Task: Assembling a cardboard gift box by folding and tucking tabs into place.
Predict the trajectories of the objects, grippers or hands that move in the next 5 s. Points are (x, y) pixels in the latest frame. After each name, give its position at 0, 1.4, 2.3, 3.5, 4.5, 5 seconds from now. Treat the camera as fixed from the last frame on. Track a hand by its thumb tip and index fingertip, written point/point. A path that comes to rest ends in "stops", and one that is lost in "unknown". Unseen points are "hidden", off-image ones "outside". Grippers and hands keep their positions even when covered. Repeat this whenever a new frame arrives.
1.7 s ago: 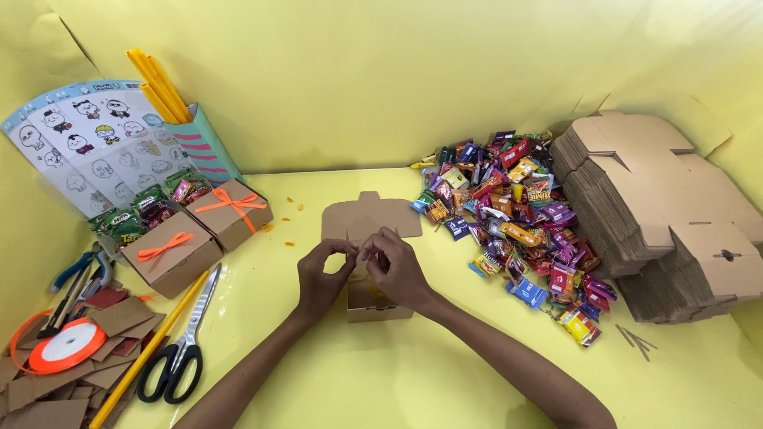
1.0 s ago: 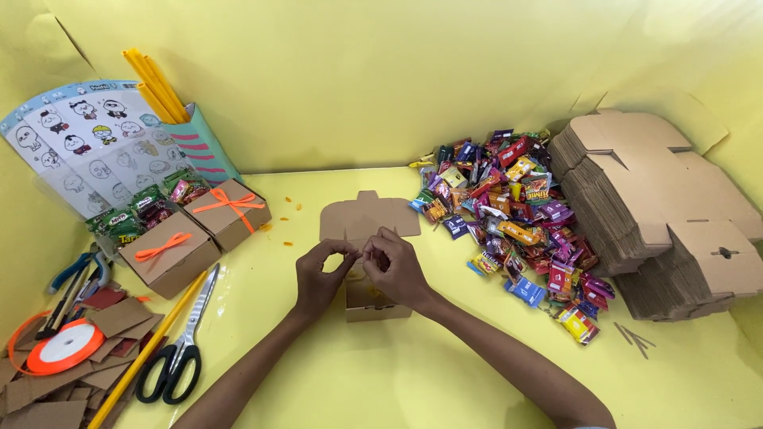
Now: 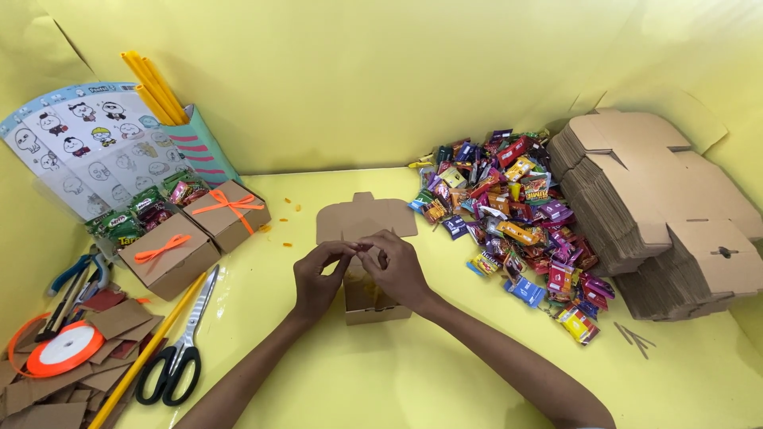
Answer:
right hand: (364, 256)/(356, 244) (368, 247)/(362, 250) (374, 245)/(365, 250) (363, 252)/(358, 241) (370, 252)/(367, 251) (370, 253)/(371, 255)

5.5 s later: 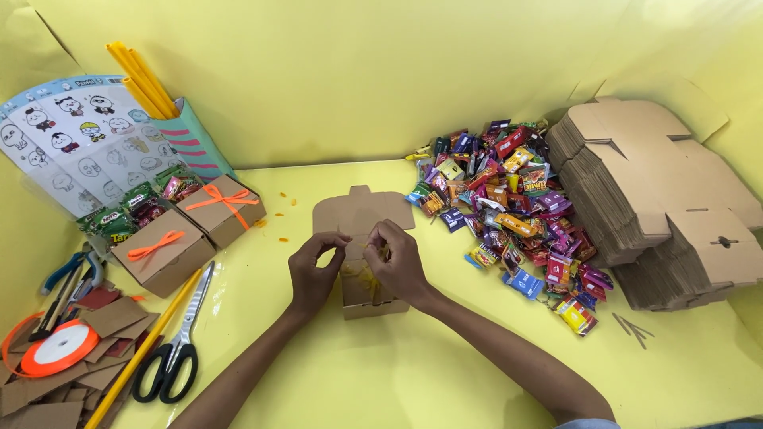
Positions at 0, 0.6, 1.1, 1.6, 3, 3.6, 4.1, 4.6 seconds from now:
right hand: (369, 248)/(371, 251) (375, 244)/(375, 252) (368, 242)/(369, 250) (354, 253)/(354, 240) (373, 238)/(363, 241) (374, 238)/(364, 242) (378, 235)/(366, 241) (358, 254)/(358, 236)

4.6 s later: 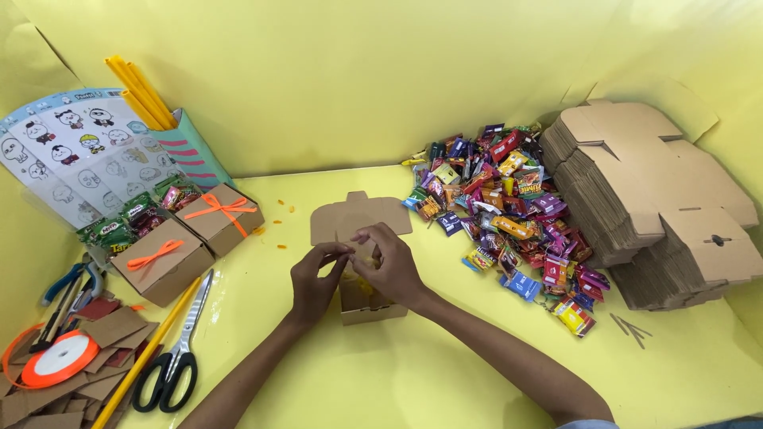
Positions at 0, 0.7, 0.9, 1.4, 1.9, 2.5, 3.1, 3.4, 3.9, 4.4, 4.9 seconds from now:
left hand: (350, 254)/(347, 251) (344, 251)/(345, 249) (343, 249)/(345, 247) (343, 250)/(343, 250) (347, 249)/(349, 250) (343, 250)/(350, 247) (338, 244)/(338, 244) (344, 251)/(347, 251) (347, 251)/(345, 251) (350, 251)/(347, 255) (342, 245)/(348, 243)
right hand: (355, 259)/(355, 241) (360, 245)/(361, 249) (366, 241)/(365, 248) (367, 240)/(365, 249) (368, 239)/(365, 248) (371, 238)/(367, 247) (383, 232)/(376, 237) (365, 248)/(354, 232) (348, 254)/(348, 248) (359, 241)/(360, 249) (363, 241)/(364, 246)

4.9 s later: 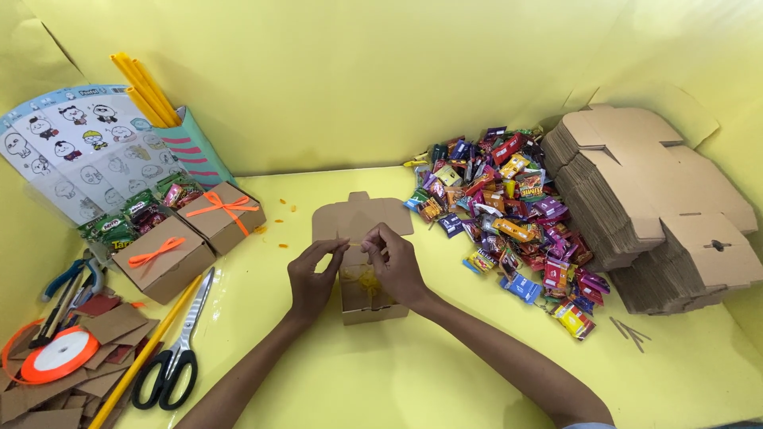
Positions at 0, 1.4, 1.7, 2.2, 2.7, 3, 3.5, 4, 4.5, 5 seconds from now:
shredded yellow plastic strands: (360, 254) (381, 249) (385, 281) (383, 276) (379, 266) (375, 294) stops
small yellow straw piece: (293, 209) (293, 209) (293, 209) (293, 209) (293, 209) (293, 209) (293, 209) (302, 219) (284, 232) (358, 260)
left hand: (344, 246)/(350, 243) (326, 237)/(327, 238) (345, 244)/(344, 241) (351, 250)/(350, 242) (339, 242)/(338, 241) (306, 238)/(307, 236) (257, 236)/(266, 230) (259, 239)/(270, 231) (285, 238)/(285, 222) (361, 260)/(359, 253)
right hand: (365, 241)/(366, 247) (384, 220)/(370, 229) (388, 264)/(372, 250) (370, 269)/(372, 264) (376, 245)/(372, 238) (370, 250)/(371, 250) (327, 250)/(324, 246) (311, 224)/(305, 217) (298, 238)/(294, 218) (364, 265)/(378, 253)

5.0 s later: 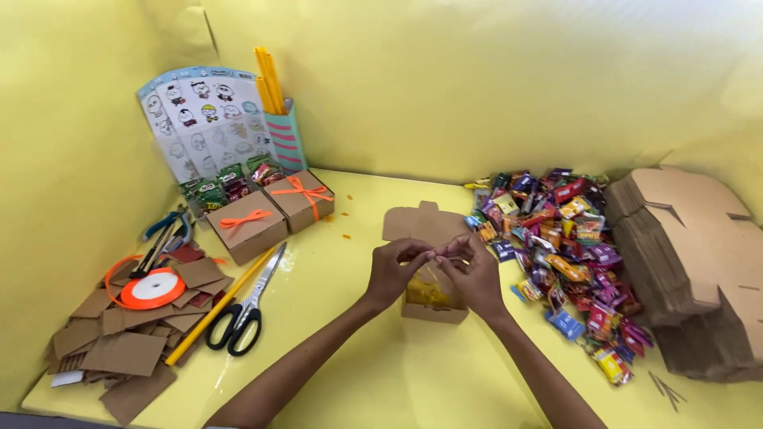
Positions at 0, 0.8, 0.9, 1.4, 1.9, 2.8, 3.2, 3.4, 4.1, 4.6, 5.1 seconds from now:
small yellow straw piece: (434, 254) (452, 259) (450, 259) (449, 256) (448, 260) (451, 257) (451, 259) (453, 261) (454, 258) (447, 254) (447, 256)
left hand: (434, 255)/(433, 248) (450, 260)/(449, 255) (449, 262)/(451, 253) (446, 258)/(449, 250) (445, 261)/(447, 254) (446, 258)/(450, 249) (446, 265)/(448, 260) (448, 264)/(447, 260) (447, 261)/(445, 254) stops
right hand: (436, 260)/(450, 252) (448, 261)/(461, 252) (450, 260)/(461, 253) (453, 259)/(451, 256) (456, 263)/(451, 266) (455, 262)/(451, 267) (455, 263)/(453, 265) (457, 264)/(457, 263) (460, 263)/(458, 262) (453, 256)/(442, 249) (450, 258)/(446, 258)

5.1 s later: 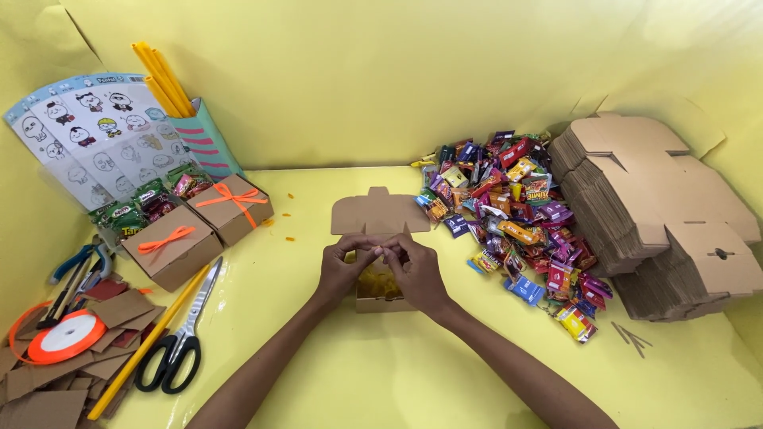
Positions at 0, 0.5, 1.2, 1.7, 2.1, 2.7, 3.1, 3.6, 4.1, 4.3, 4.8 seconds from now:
right hand: (386, 250)/(382, 251) (386, 248)/(386, 253) (383, 248)/(385, 250) (385, 245)/(385, 249) (386, 245)/(386, 249) (390, 244)/(389, 250) (398, 238)/(394, 244) (402, 237)/(397, 240) (388, 243)/(378, 244) (391, 244)/(383, 248) (399, 243)/(389, 235)

